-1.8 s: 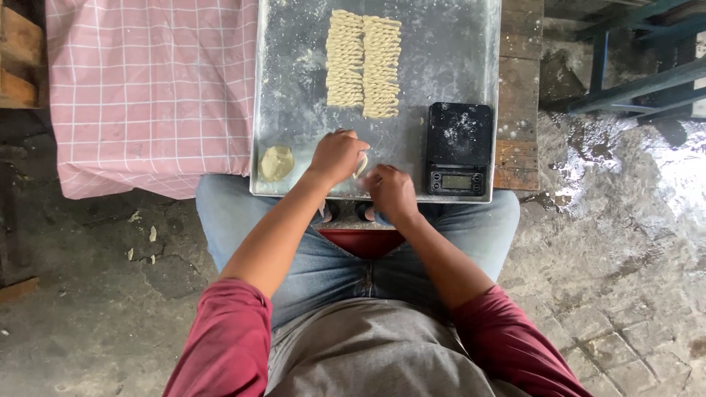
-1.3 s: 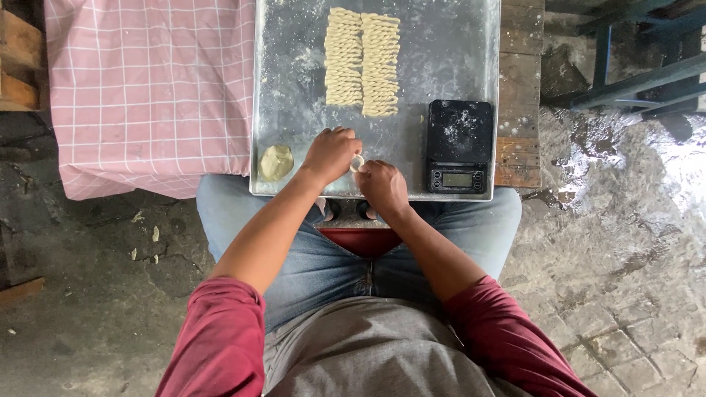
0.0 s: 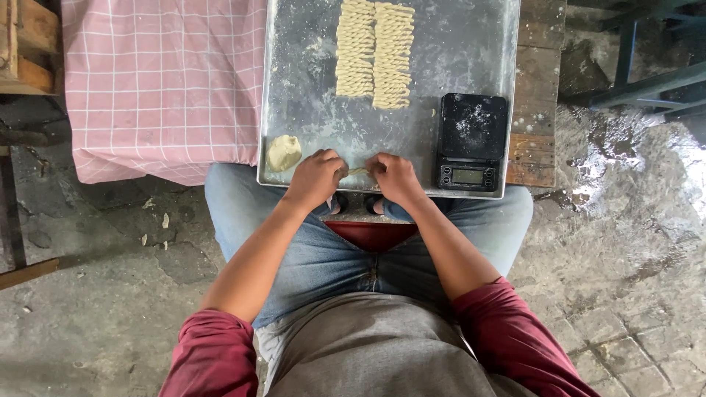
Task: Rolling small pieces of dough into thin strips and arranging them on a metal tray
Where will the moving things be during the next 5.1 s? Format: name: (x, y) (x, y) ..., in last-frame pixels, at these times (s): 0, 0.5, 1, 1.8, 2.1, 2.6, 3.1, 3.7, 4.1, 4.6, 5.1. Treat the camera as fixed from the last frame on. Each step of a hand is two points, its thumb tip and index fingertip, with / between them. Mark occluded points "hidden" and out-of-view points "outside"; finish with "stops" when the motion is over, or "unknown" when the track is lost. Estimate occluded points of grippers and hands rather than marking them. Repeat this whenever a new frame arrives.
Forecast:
twisted dough strip: (357, 170) (354, 175) (356, 161) (355, 99) stops
large dough lump: (284, 152) (284, 152) (284, 152) (284, 152) (284, 152) (284, 152) (291, 150) (283, 153) (329, 190) (349, 196) (368, 202)
left hand: (344, 173)/(341, 172) (343, 177)/(341, 169) (343, 166)/(341, 159) (341, 103)/(342, 97) (342, 100)/(340, 95) (321, 125)/(318, 104) (299, 163)/(286, 134) (287, 154)/(278, 132) (307, 147)/(320, 169) (307, 178)/(353, 166) (344, 189)/(361, 167)
right hand: (375, 164)/(368, 160) (373, 167)/(364, 164) (372, 161)/(366, 154) (372, 98)/(372, 100) (373, 97)/(375, 98) (364, 136)/(365, 133) (359, 178)/(360, 182) (364, 183)/(364, 184) (364, 178)/(360, 172) (353, 208)/(339, 198) (367, 173)/(364, 189)

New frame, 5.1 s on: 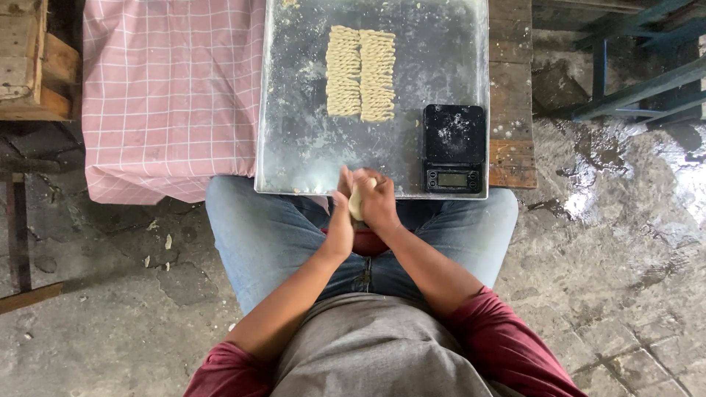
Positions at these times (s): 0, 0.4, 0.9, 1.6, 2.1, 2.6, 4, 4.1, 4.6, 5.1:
large dough lump: (357, 200) (354, 194) (342, 191) (322, 177) (302, 165) (304, 168) (302, 165) (302, 164) (295, 166) (295, 166)
small dough piece: hidden hidden hidden (362, 202) (394, 188) (455, 144) (457, 148) (455, 149) (377, 194) (383, 190)
left hand: (333, 186)/(350, 168) (375, 190)/(370, 176) (351, 188)/(341, 194) (334, 176)/(331, 180) (298, 156)/(301, 160) (318, 161)/(312, 144) (309, 154)/(304, 138) (311, 154)/(307, 139) (371, 199)/(375, 189) (349, 182)/(353, 176)
right hand: (356, 173)/(353, 188) (425, 169)/(370, 147) (344, 200)/(340, 180) (360, 200)/(361, 192) (396, 192)/(399, 188) (453, 143)/(457, 141) (465, 146)/(473, 138) (452, 151)/(461, 146) (378, 195)/(375, 189) (380, 190)/(378, 190)

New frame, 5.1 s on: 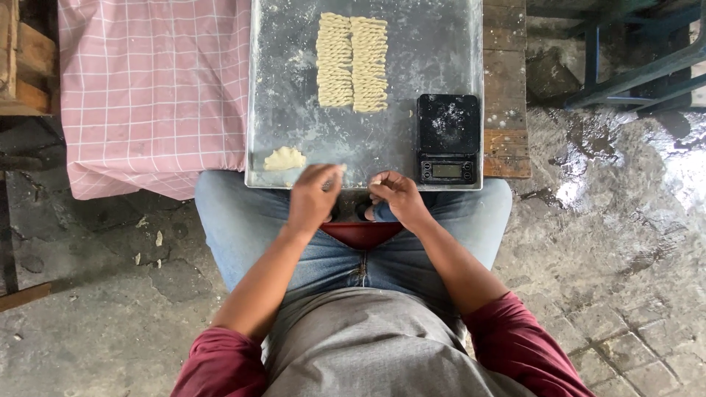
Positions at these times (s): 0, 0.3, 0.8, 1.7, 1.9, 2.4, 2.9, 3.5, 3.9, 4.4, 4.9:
small dough piece: (376, 182) (370, 179) (362, 189) (448, 133) (451, 131) (407, 152) (361, 187) hidden hidden hidden hidden
left hand: (342, 175)/(345, 169) (340, 181)/(344, 176) (359, 194)/(365, 190) (283, 162)/(283, 156) (283, 163)/(282, 156) (345, 178)/(346, 169) (361, 194)/(365, 189) (362, 189)/(360, 187) (360, 192)/(363, 173) (360, 187)/(361, 186) (359, 194)/(363, 190)
right hand: (374, 183)/(371, 182) (379, 175)/(371, 176) (363, 192)/(362, 188) (445, 133)/(452, 127) (472, 129)/(471, 125) (405, 151)/(405, 150) (362, 188)/(351, 201) (355, 184)/(346, 199) (363, 184)/(356, 195) (358, 188)/(351, 192) (364, 184)/(355, 203)

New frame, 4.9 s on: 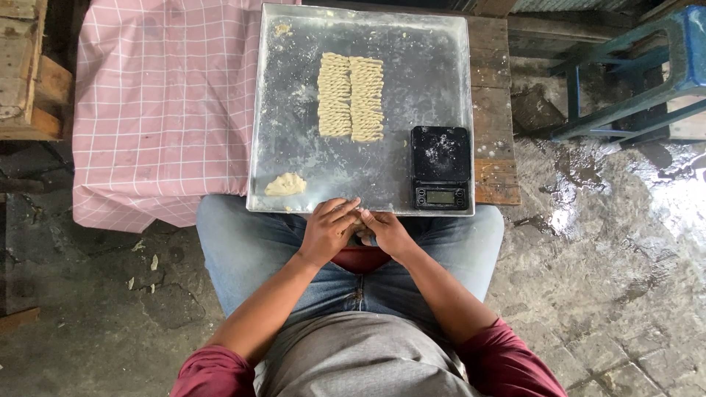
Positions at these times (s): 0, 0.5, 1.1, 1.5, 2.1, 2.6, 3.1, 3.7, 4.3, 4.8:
left hand: (356, 219)/(360, 215) (289, 162)/(284, 158) (253, 146)/(252, 147) (253, 146)/(253, 148) (254, 147)/(254, 147) (254, 144)/(252, 145) (292, 173)/(299, 165) (279, 164)/(274, 177) (272, 172)/(276, 156) (272, 173)/(275, 153)
right hand: (361, 209)/(352, 227) (368, 189)/(359, 175) (309, 171)/(296, 146) (316, 177)/(305, 152) (312, 177)/(299, 153) (299, 169)/(284, 144) (341, 188)/(324, 164) (316, 181)/(307, 153) (327, 194)/(313, 170) (306, 185)/(292, 162)

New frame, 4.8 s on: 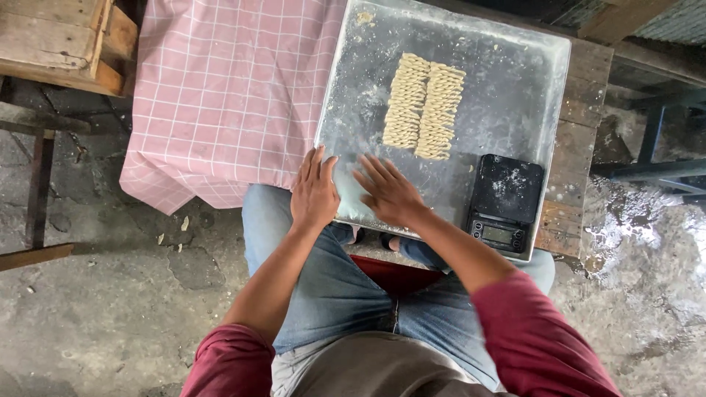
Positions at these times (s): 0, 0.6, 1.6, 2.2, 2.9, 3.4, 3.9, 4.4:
small dough piece: hidden hidden (385, 190) hidden hidden hidden hidden (410, 188)
left hand: (328, 179)/(336, 161) (329, 179)/(336, 160) (382, 209)/(386, 195) (412, 239)/(410, 211) (394, 205)/(395, 179) (405, 211)/(407, 180) (405, 210)/(407, 183) (407, 217)/(403, 190)
right hand: (359, 197)/(350, 171) (357, 197)/(349, 168) (388, 191)/(392, 189) (411, 227)/(408, 197) (405, 207)/(409, 180) (408, 207)/(408, 177) (407, 208)/(411, 181) (412, 214)/(415, 186)

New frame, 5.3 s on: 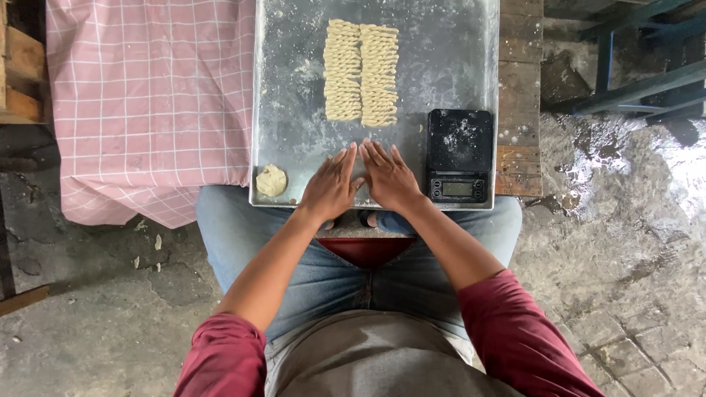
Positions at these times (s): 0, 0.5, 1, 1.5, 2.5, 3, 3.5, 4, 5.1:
left hand: (364, 180)/(355, 147) (360, 177)/(355, 146) (358, 178)/(357, 145) (357, 183)/(352, 149) (360, 174)/(353, 151) (357, 173)/(350, 152) (358, 180)/(348, 158) (356, 180)/(347, 159) (356, 175)/(358, 151)
right hand: (365, 175)/(361, 147) (365, 179)/(365, 150) (367, 174)/(370, 144) (356, 186)/(359, 159) (363, 179)/(368, 151) (369, 176)/(373, 148) (372, 188)/(379, 156) (377, 190)/(384, 163) (365, 179)/(366, 151)

